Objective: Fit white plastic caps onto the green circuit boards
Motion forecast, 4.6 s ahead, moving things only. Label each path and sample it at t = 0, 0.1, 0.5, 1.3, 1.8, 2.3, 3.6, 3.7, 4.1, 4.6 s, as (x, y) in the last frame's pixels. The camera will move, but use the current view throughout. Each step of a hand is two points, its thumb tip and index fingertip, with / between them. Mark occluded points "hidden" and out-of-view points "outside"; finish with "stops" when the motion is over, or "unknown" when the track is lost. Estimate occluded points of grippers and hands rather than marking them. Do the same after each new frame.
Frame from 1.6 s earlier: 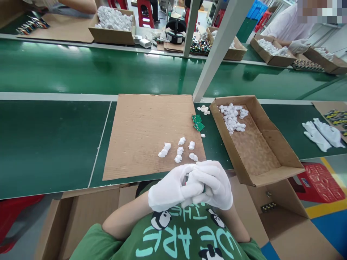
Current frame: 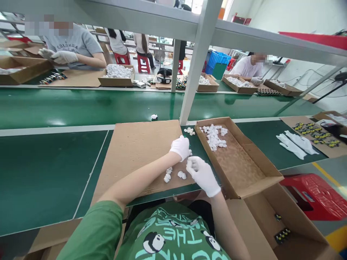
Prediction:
small green circuit board: hidden hidden hidden (179, 174) (178, 175) (174, 184) (168, 191) (168, 188) (168, 187) (165, 188)
white plastic cap: (190, 163) (196, 165) (201, 169) (188, 173) (184, 174) (174, 187) (174, 192) (173, 190) (171, 190) (169, 191)
left hand: (191, 148)/(188, 143) (191, 149)/(188, 144) (193, 148)/(191, 143) (178, 180)/(179, 164) (181, 186)/(180, 166) (186, 191)/(189, 191) (183, 208)/(188, 208) (184, 207)/(184, 208) (177, 186)/(180, 216) (189, 190)/(185, 214)
right hand: (188, 164)/(186, 159) (194, 167)/(192, 157) (197, 168)/(195, 163) (186, 176)/(187, 163) (182, 182)/(185, 178) (178, 195)/(178, 183) (177, 208)/(174, 188) (178, 212)/(173, 189) (180, 209)/(174, 197) (182, 202)/(184, 186)

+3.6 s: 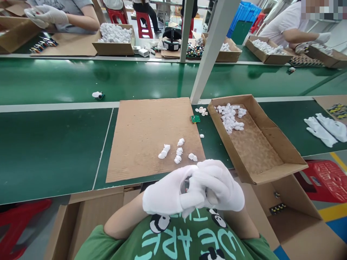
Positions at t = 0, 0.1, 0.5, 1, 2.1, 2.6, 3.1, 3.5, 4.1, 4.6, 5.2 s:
small green circuit board: (187, 184) (186, 181) (189, 183) (183, 181) (183, 177) (169, 162) (161, 116) (166, 92) stops
white plastic cap: (194, 186) (193, 184) (192, 186) (187, 185) (185, 181) (171, 163) (151, 107) (163, 87) stops
small green circuit board: (195, 118) (195, 118) (195, 118) (195, 118) (195, 118) (195, 118) (195, 118) (195, 118) (198, 119) (181, 134) (177, 158)
white plastic cap: (192, 157) (192, 157) (192, 157) (192, 157) (192, 157) (192, 157) (192, 157) (192, 157) (198, 162) (203, 165) (203, 167)
left hand: (200, 197)/(207, 199) (201, 196)/(202, 198) (197, 177)/(198, 207) (210, 182)/(203, 205) (201, 174)/(199, 198) (194, 174)/(198, 180) (150, 138)/(160, 131) (163, 141)/(165, 135) (205, 120)/(202, 116) (188, 138)/(191, 129) (177, 154)/(182, 147)
right hand: (193, 196)/(191, 177) (194, 201)/(190, 179) (198, 200)/(190, 187) (198, 190)/(204, 177) (196, 192)/(197, 168) (183, 180)/(179, 158) (164, 115)/(162, 116) (179, 94)/(179, 91) (198, 156)/(190, 151) (201, 172)/(197, 158) (200, 168)/(202, 164)

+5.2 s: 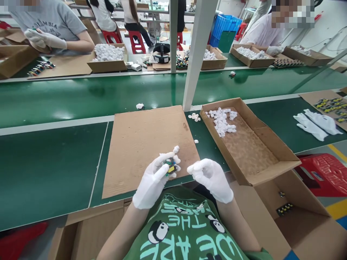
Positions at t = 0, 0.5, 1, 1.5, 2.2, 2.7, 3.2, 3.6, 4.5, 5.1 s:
small green circuit board: (170, 167) (179, 172) (176, 175) (173, 180) (170, 187) (173, 188) (177, 189) (168, 195) (176, 193) (168, 190)
white plastic cap: (196, 173) (195, 171) (185, 174) (176, 180) (177, 188) (176, 186) (179, 190) (177, 195) (178, 193) (176, 191)
left hand: (170, 163)/(175, 155) (181, 177)/(183, 159) (176, 172)/(182, 162) (180, 176)/(185, 166) (185, 201)/(185, 190) (183, 177)/(186, 185) (191, 199)/(189, 199) (187, 207)/(191, 199) (184, 180)/(182, 195) (187, 201)/(190, 203)
right hand: (193, 175)/(195, 171) (192, 180)/(191, 173) (186, 180)/(184, 170) (177, 182)/(176, 176) (175, 200)/(174, 189) (181, 202)/(179, 181) unknown

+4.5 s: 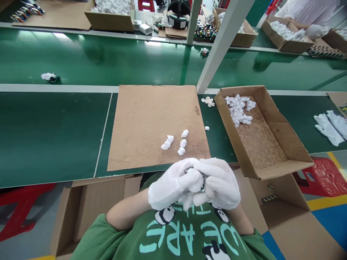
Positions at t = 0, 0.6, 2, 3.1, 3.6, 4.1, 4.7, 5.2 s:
small green circuit board: (198, 181) (187, 177) (186, 177) hidden hidden hidden hidden hidden
white plastic cap: (195, 180) (193, 177) (188, 176) (174, 72) hidden hidden hidden hidden
large open cardboard box: (274, 208) (274, 208) (274, 208) (274, 208) (274, 208) (275, 191) (259, 197) (250, 192)
left hand: (204, 167)/(197, 181) (203, 188)/(206, 191) (202, 186)/(203, 193) unknown
right hand: (199, 183)/(194, 181) (192, 193)/(195, 167) (188, 188)/(191, 161) (166, 90)/(169, 83) (227, 195)/(230, 187) (252, 199)/(258, 200) (229, 201)/(231, 202) (252, 202)/(253, 206)

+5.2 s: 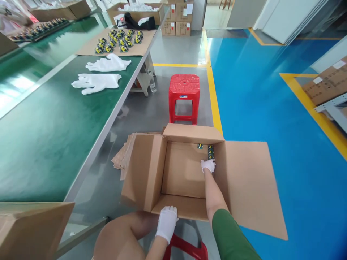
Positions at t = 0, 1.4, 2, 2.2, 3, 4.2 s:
long strip of joined circuit boards: (211, 153) (189, 156) (188, 157) (189, 160) outside hidden
small green circuit board: (200, 146) (187, 154) (186, 155) (186, 155) hidden hidden
left hand: (178, 219)/(175, 212) (180, 217)/(177, 208) (177, 215)/(177, 205) (170, 217)/(170, 206) outside unknown
right hand: (204, 160)/(208, 159) (189, 158)/(192, 156) (189, 158)/(192, 156) (188, 158)/(191, 156) outside unknown

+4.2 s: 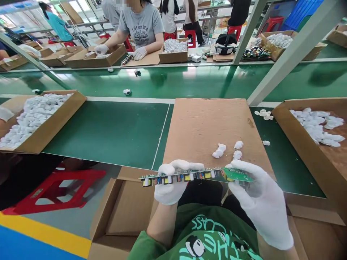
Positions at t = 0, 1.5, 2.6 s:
long strip of joined circuit boards: (182, 177) (168, 152) (191, 130)
small green circuit board: (237, 176) (202, 122) (197, 117)
left hand: (171, 182)/(175, 171) (161, 156)/(163, 145) (188, 128)/(185, 139)
right hand: (229, 178)/(233, 163) (205, 123)/(208, 121) (203, 122)/(198, 116)

